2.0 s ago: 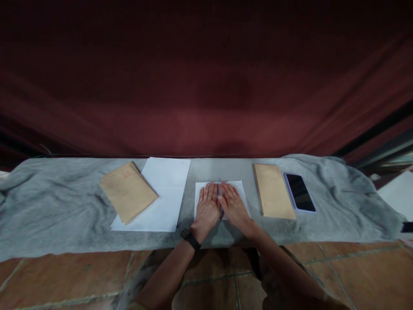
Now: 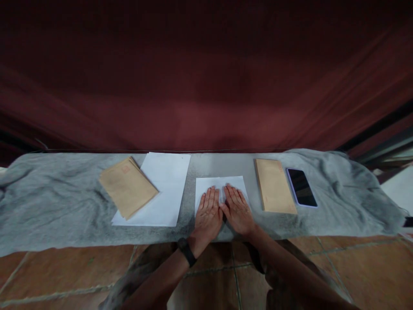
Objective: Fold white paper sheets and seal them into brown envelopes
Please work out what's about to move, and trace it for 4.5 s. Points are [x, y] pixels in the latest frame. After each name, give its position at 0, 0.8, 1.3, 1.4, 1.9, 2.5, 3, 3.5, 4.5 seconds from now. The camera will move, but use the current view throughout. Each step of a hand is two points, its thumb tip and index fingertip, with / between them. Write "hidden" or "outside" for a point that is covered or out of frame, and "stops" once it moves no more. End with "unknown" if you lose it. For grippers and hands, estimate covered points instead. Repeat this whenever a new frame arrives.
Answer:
left hand: [217, 207]/[217, 191] [219, 206]/[207, 189] [236, 229]/[235, 208] [237, 234]/[235, 213] [239, 240]/[236, 216] [242, 250]/[238, 219] [240, 242]/[238, 221] [220, 203]/[213, 188] unknown
right hand: [222, 205]/[224, 188] [231, 202]/[238, 185] [232, 202]/[228, 190] [225, 208]/[219, 198] [212, 200]/[208, 190] [214, 193]/[211, 181] [223, 197]/[220, 185] [228, 198]/[230, 184] [218, 215]/[220, 197]

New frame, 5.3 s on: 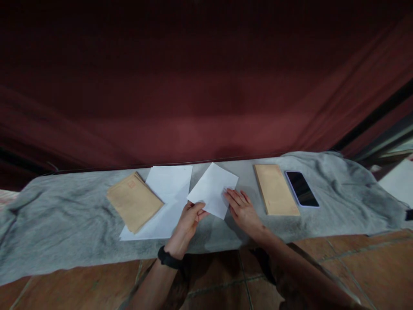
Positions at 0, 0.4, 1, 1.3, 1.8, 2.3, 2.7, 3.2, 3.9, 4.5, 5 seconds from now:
folded white paper sheet: [214, 189] [218, 191] [227, 197] [228, 198] [224, 197] stops
brown envelope: [135, 202] [135, 202] [135, 202] [135, 202] [135, 202] [135, 202] [132, 200] [186, 200] [203, 210] [212, 210] [211, 211]
left hand: [207, 204]/[202, 202] [206, 203]/[206, 205] [210, 201]/[209, 190] [210, 201]/[211, 190] [221, 204]/[219, 191] [201, 200]/[197, 188] [151, 215]/[151, 212] [210, 212]/[213, 211] [220, 227]/[218, 193] [225, 228]/[221, 191] [226, 229]/[221, 191]
right hand: [234, 208]/[223, 195] [236, 206]/[224, 200] [241, 205]/[244, 191] [242, 206]/[243, 190] [228, 206]/[231, 192] [233, 206]/[240, 190] [232, 207]/[238, 191] [226, 204]/[220, 197] [229, 204]/[226, 203] [238, 196]/[237, 193] [232, 202]/[230, 204]

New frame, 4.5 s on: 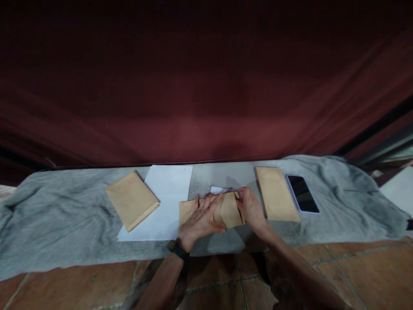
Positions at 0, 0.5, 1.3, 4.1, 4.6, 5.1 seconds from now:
folded white paper sheet: [223, 190] [223, 190] [223, 190] [223, 190] [223, 190] [229, 200]
brown envelope: [212, 213] [210, 215] [208, 215] [211, 210] [200, 185] [189, 195]
left hand: [223, 231]/[221, 194] [224, 232]/[221, 194] [222, 234]/[222, 196] [212, 219]/[221, 196] [204, 201]/[177, 171] [188, 205]/[183, 179]
right hand: [238, 199]/[237, 196] [232, 206]/[230, 207] [227, 207]/[223, 204] unknown

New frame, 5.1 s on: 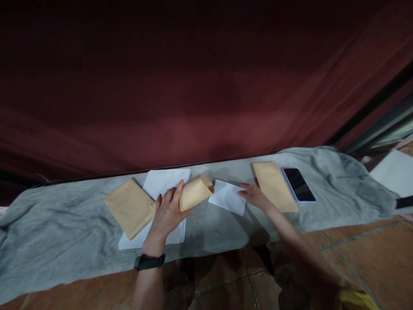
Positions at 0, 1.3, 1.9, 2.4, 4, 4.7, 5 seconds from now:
folded white paper sheet: [228, 196] [230, 188] [235, 182] [242, 184] hidden hidden hidden
brown envelope: [188, 196] [189, 208] [189, 206] [192, 205] [212, 194] [215, 188] [219, 196]
left hand: [188, 207]/[181, 181] [191, 221]/[189, 193] [192, 217]/[186, 190] [194, 217]/[189, 189] [215, 209]/[210, 184] [220, 205]/[216, 200] [217, 213]/[213, 209]
right hand: [239, 193]/[236, 191] [241, 185]/[242, 184] [236, 189]/[237, 190] [238, 194]/[240, 196] [231, 191]/[229, 193] [238, 196]/[234, 191] [233, 200]/[226, 192]

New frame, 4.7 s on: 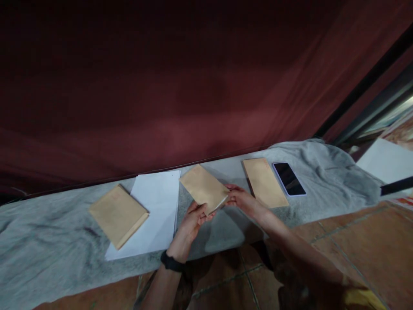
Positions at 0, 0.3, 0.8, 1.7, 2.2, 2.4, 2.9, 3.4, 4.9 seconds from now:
brown envelope: [205, 189] [210, 197] [210, 198] [210, 198] [210, 198] [210, 198] [210, 198] [210, 198] [209, 194]
left hand: [210, 206]/[207, 202] [207, 215]/[204, 211] [215, 199]/[214, 187] [219, 196]/[220, 184] [226, 223]/[224, 208] [228, 233]/[227, 214] [218, 236]/[227, 221] [211, 223]/[215, 208] [213, 215]/[205, 199]
right hand: [227, 196]/[224, 191] [223, 200]/[216, 192] [216, 212]/[210, 202] [225, 203]/[218, 206] [217, 202]/[210, 198] [214, 199]/[208, 190] [212, 196]/[210, 184] [218, 212]/[212, 201] [218, 223]/[219, 203]

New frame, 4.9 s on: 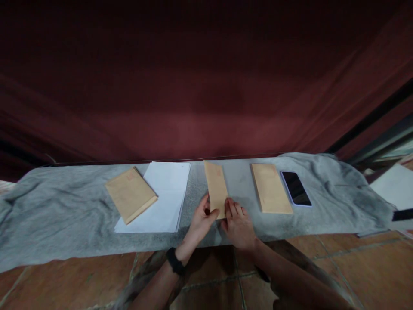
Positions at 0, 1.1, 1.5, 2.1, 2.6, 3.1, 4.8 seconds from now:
brown envelope: [216, 189] [222, 194] [222, 194] [222, 194] [221, 195] [221, 192] [271, 188]
left hand: [218, 208]/[211, 192] [211, 214]/[211, 203] [229, 234]/[234, 217] [227, 233]/[232, 218] [209, 209]/[211, 200] [215, 209]/[213, 209] [197, 206]/[197, 200]
right hand: [221, 217]/[224, 199] [222, 197]/[221, 185] [223, 180]/[224, 170] [221, 195]/[218, 182] [219, 226]/[214, 208] [236, 213]/[233, 204] [270, 209]/[268, 216]

